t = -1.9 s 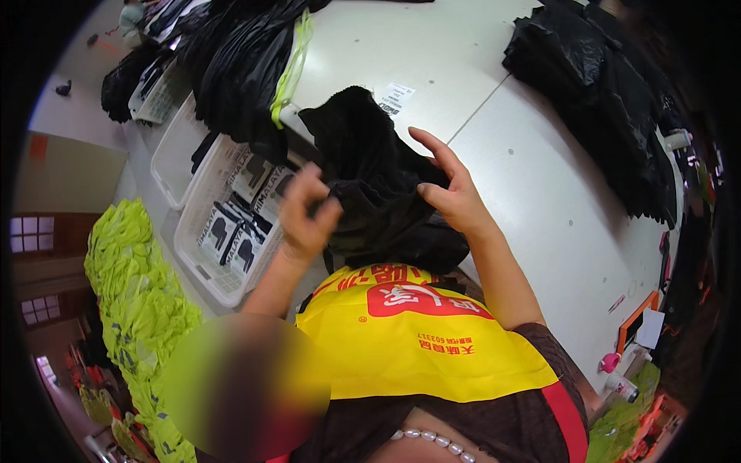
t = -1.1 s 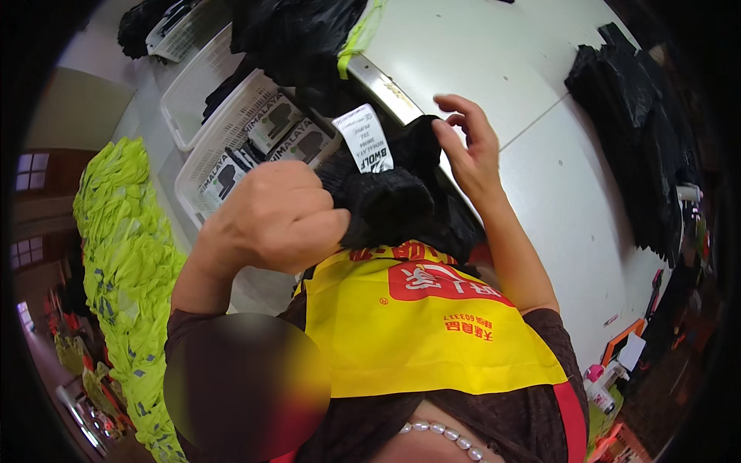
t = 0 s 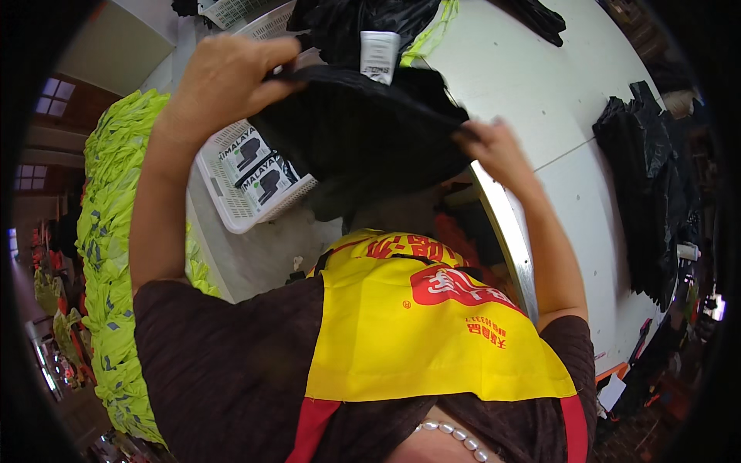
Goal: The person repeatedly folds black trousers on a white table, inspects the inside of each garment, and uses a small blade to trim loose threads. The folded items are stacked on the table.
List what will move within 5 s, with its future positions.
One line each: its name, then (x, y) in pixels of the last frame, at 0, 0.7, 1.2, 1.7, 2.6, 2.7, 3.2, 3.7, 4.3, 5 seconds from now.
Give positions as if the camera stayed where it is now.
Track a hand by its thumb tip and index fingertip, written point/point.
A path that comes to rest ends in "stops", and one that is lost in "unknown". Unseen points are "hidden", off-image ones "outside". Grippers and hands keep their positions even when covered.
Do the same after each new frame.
black trousers: (365, 133) (407, 147) (434, 91) (433, 109) (485, 169) (494, 116) (503, 98) (542, 124) (530, 138) (413, 30)
left hand: (290, 83)/(278, 70) (310, 87)/(314, 43) outside (279, 21)/outside (561, 54)/(609, 29) unknown
right hand: (459, 139)/(463, 139) (526, 219)/(554, 223) (637, 133)/(644, 112) (593, 114)/(589, 83) (615, 107)/(595, 54) (618, 78)/(609, 42) (633, 45)/(643, 26) unknown

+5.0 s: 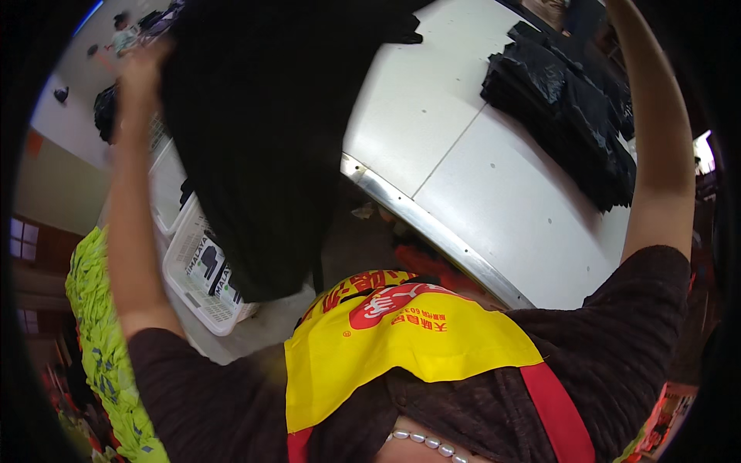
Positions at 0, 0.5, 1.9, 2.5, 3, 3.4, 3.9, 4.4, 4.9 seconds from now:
black trousers: (266, 110) hidden (472, 197) (492, 212) stops
pink thread snips: hidden (602, 289) (602, 289) (602, 289) (602, 289) (595, 301) (587, 315) (557, 328) (530, 296)

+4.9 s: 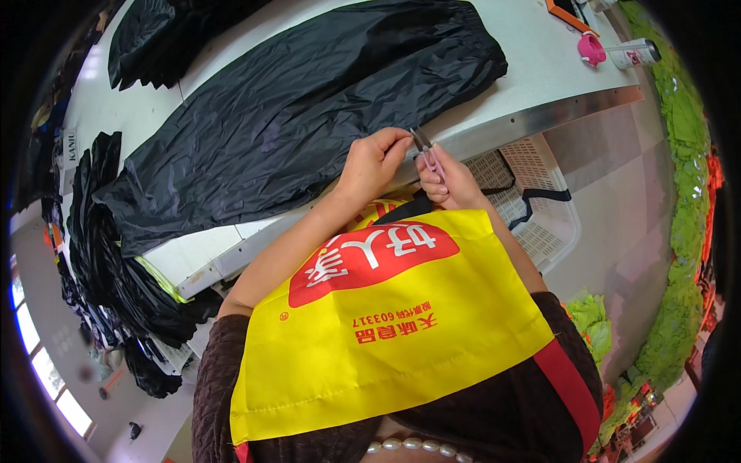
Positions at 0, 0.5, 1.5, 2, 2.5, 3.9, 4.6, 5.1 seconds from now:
black trousers: (307, 113) (307, 113) (307, 113) (307, 113) (307, 113) (260, 112) (216, 131) (241, 122)
pink thread snips: (426, 152) (428, 153) (391, 171) (389, 161) (474, 119) (567, 69) stops
left hand: (407, 142)/(407, 138) (356, 151)/(363, 146) (336, 150)/(343, 145) (329, 154)/(337, 150) (266, 272)/(269, 266) (200, 210)/(195, 209) (91, 237)/(94, 234) (162, 244)/(164, 244)
right hand: (435, 145)/(422, 167) (436, 145)/(422, 168) (400, 160)/(392, 184) (399, 155)/(391, 179) (488, 116)/(469, 130) (365, 141)/(354, 102) (377, 136)/(368, 97) (378, 135)/(366, 99)

